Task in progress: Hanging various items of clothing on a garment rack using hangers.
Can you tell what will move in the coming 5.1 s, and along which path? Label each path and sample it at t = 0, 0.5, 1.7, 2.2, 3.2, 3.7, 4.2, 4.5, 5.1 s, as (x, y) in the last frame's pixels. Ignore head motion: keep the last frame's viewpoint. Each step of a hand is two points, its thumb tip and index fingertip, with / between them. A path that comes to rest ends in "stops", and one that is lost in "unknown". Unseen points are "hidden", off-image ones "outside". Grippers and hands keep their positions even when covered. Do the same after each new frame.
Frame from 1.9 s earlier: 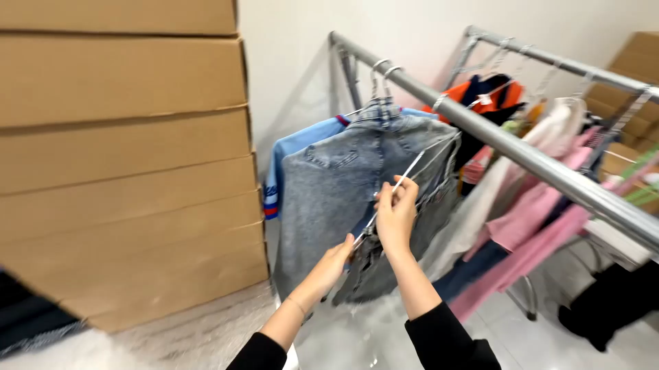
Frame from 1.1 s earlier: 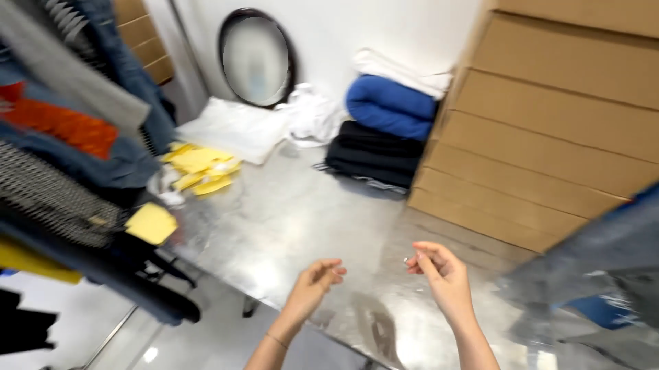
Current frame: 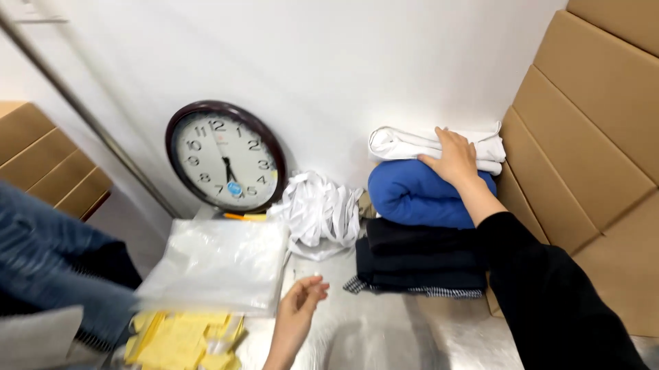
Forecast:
white collared shirt: (432, 147) (456, 118) hidden hidden hidden hidden hidden hidden hidden
left hand: (317, 287)/(322, 279) (360, 279)/(349, 256) unknown
right hand: (417, 156)/(436, 128) (472, 143)/(486, 120) unknown

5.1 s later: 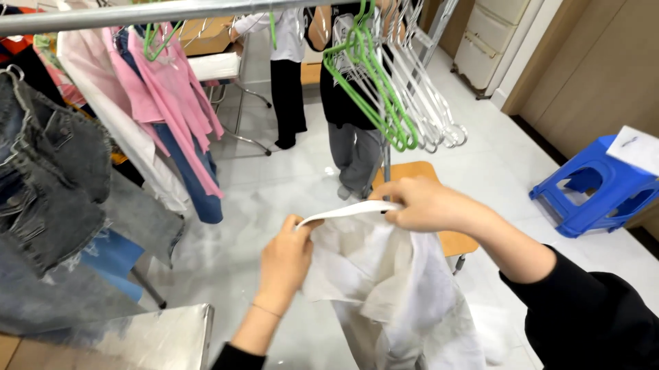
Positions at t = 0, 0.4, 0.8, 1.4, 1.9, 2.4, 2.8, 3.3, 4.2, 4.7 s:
white collared shirt: (386, 277) (304, 222) (259, 181) (240, 173) (202, 174) (193, 209) (167, 217) (152, 196) (108, 178) (76, 161)
green plastic hanger: (366, 87) (366, 87) (350, 55) (283, 163) (286, 177) (239, 130) (175, 173) (151, 157) outside (4, 79)
left hand: (306, 239)/(318, 226) (273, 149)/(286, 134) (258, 120)/(266, 110) (217, 127)/(225, 125) (206, 148)/(213, 133) (162, 142)/(149, 152) (96, 191)/(88, 193) (68, 185)/(76, 190) (74, 173)/(79, 171) (102, 210)/(116, 200)
right hand: (384, 214)/(369, 200) (371, 109)/(391, 92) (376, 104)/(389, 111) (316, 193)/(311, 204) (307, 196)/(299, 199) (293, 235)/(295, 237) (301, 158)/(310, 164) (204, 174)/(207, 167) (14, 107)/(22, 107) (93, 195)/(91, 167)

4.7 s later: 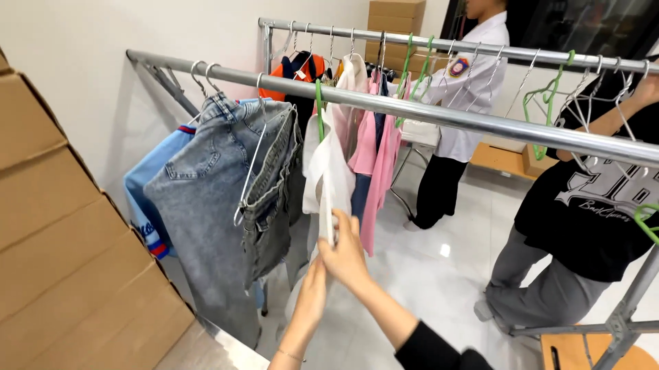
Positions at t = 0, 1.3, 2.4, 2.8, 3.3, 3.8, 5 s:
white collared shirt: (327, 206) (321, 271) stops
left hand: (323, 258)/(329, 246) outside unknown
right hand: (324, 240)/(331, 213) outside outside outside outside outside outside

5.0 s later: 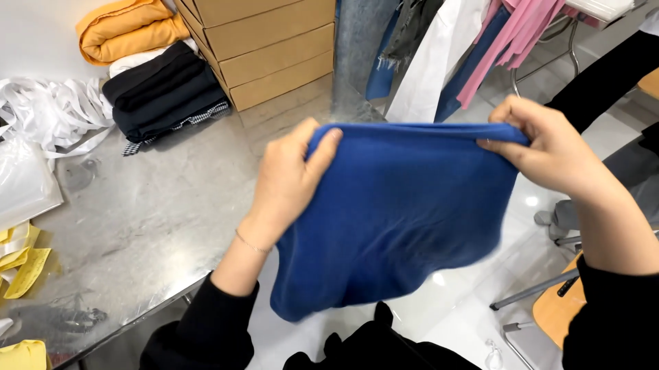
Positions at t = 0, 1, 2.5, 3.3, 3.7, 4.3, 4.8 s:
blue and orange shirt with white collar: (396, 211) (482, 152) (432, 260) (440, 267) (508, 271) (501, 219) (525, 191)
left hand: (336, 135)/(312, 158) (391, 217)/(391, 217) (457, 165)/(472, 140) (393, 228)/(401, 210) (447, 165)/(472, 170) (536, 132)/(548, 143) (532, 106)/(567, 103)

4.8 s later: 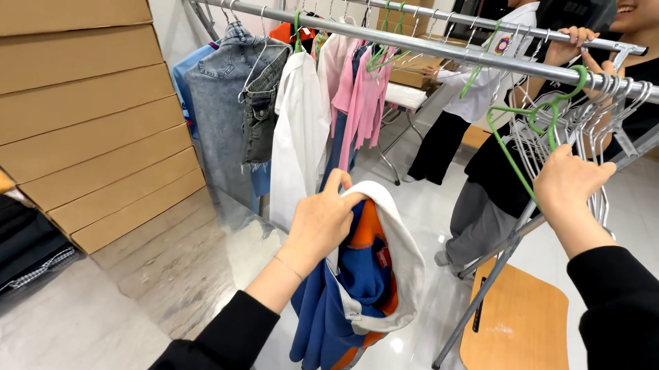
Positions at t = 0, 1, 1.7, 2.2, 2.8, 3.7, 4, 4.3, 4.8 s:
blue and orange shirt with white collar: (350, 283) (307, 292) (303, 297) (337, 251) (385, 292) (279, 296) (285, 304) (299, 335) outside
green plastic hanger: (530, 139) (442, 220) (431, 300) (431, 275) (501, 258) (280, 229) (327, 250) (286, 278) (423, 330)
left hand: (338, 204)/(360, 198) (297, 227)/(312, 213) (306, 224)/(319, 200) (397, 282)/(418, 241) (398, 218)/(368, 212) (183, 222)/(208, 208) (234, 231)/(258, 223) (191, 298)/(212, 262) (282, 331)/(278, 308)
right hand: (562, 183)/(559, 173) (467, 250)/(462, 245) outside/(468, 333) (421, 323)/(419, 283) (518, 327)/(491, 305) (438, 279)/(456, 296) (377, 298)/(376, 303) (444, 341)/(454, 308) (512, 353)/(501, 334)

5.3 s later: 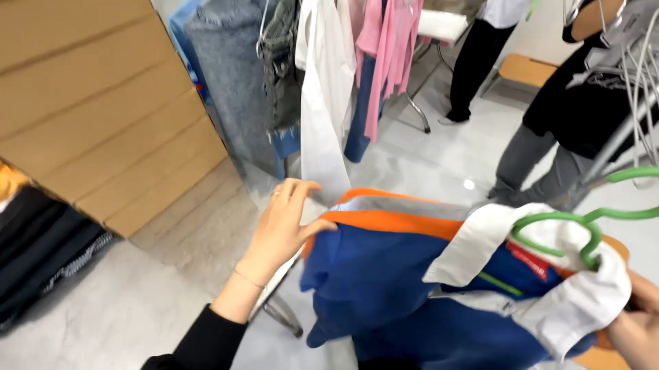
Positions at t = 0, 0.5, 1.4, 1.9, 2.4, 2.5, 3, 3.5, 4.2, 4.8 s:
blue and orange shirt with white collar: (443, 293) (423, 184) (345, 71) (336, 93) stops
green plastic hanger: (551, 247) (441, 128) outside hidden hidden hidden hidden hidden hidden hidden
yellow garment: (10, 180) (10, 180) (10, 180) (10, 180) (10, 180) (10, 180) outside (119, 191) (416, 254) (471, 251)
left hand: (343, 229)/(326, 197) (387, 135)/(371, 124) (316, 156)/(304, 147) (131, 274)/(132, 268) outside outside outside outside (380, 259)/(374, 223) (406, 236)/(415, 223)
right hand: (592, 292)/(592, 269) (465, 180)/(465, 150) (349, 71)/(352, 51) (236, 181)/(233, 150) (126, 221)/(124, 212) (124, 222)/(122, 215) (136, 220)/(133, 216) (129, 177)/(101, 127) (429, 219)/(409, 210) (500, 222)/(484, 204)

